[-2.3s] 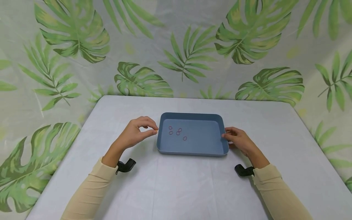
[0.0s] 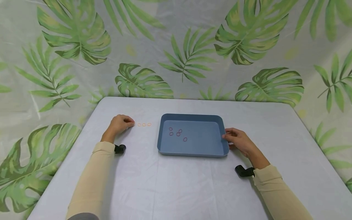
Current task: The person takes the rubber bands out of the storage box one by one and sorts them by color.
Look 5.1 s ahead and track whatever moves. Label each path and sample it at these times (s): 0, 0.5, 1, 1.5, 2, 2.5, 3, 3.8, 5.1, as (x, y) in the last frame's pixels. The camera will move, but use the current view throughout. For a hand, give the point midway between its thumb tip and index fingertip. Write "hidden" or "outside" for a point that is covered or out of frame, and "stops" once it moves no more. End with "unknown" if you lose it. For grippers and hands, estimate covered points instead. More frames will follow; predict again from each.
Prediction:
red rubber band: (185, 139) (185, 139) (185, 139) (185, 139) (185, 139) (185, 139) (185, 139) (186, 138) (175, 117)
left hand: (137, 123) (138, 123) (138, 122) (138, 118) (163, 117) (187, 127) (188, 132) (190, 137) (178, 117)

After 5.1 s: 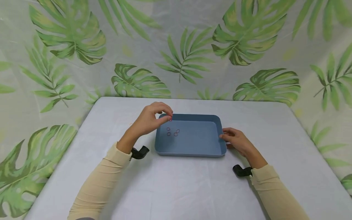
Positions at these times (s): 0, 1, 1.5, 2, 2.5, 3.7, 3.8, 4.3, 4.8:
red rubber band: (171, 119) (144, 117) (132, 117) (126, 119) (126, 124) (126, 126) (126, 126) (126, 128) (129, 131)
left hand: (175, 119) (146, 115) (135, 115) (128, 118) (129, 123) (129, 125) (129, 124) (129, 126) (131, 130)

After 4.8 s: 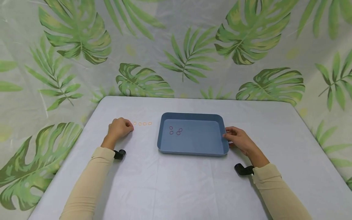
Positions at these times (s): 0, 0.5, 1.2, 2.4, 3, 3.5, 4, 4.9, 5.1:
red rubber band: (180, 130) (180, 130) (180, 130) (180, 130) (181, 129) (181, 130) (183, 123) (166, 128) (160, 129)
left hand: (135, 128) (135, 127) (165, 115) (184, 125) (185, 129) (183, 130) (186, 120) (167, 128) (163, 128)

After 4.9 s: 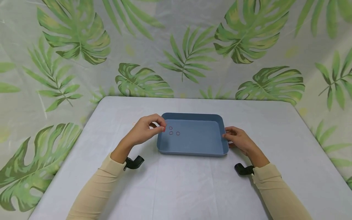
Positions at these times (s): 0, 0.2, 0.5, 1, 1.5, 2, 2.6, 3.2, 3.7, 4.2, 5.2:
red rubber band: (165, 128) (159, 129) (152, 129) (145, 127) (151, 126) (150, 129) stops
left hand: (167, 128) (162, 128) (155, 128) (149, 125) (154, 125) (152, 127) (152, 127) (158, 120) (179, 128) (182, 132) (180, 134)

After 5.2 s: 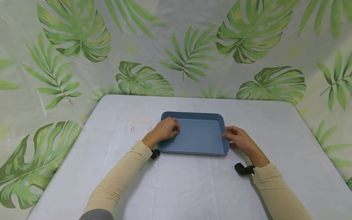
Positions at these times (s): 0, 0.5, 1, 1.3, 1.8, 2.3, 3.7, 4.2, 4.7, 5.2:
red rubber band: (178, 133) (178, 133) (179, 131) (178, 127) (159, 124) (139, 123) (144, 128) stops
left hand: (181, 133) (181, 133) (182, 131) (180, 127) (161, 124) (143, 124) (148, 128) (147, 129) (149, 122) (158, 119)

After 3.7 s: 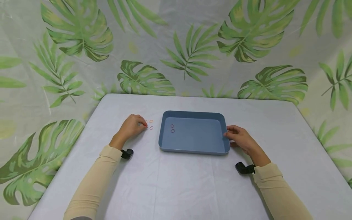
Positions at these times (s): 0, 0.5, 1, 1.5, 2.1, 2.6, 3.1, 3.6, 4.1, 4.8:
red rubber band: (172, 126) (172, 126) (172, 126) (172, 126) (172, 126) (172, 126) (172, 125) (172, 125) (171, 125) (168, 118)
left hand: (149, 127) (149, 128) (151, 121) (160, 118) (175, 122) (177, 123) (176, 124) (175, 125) (175, 124) (171, 118)

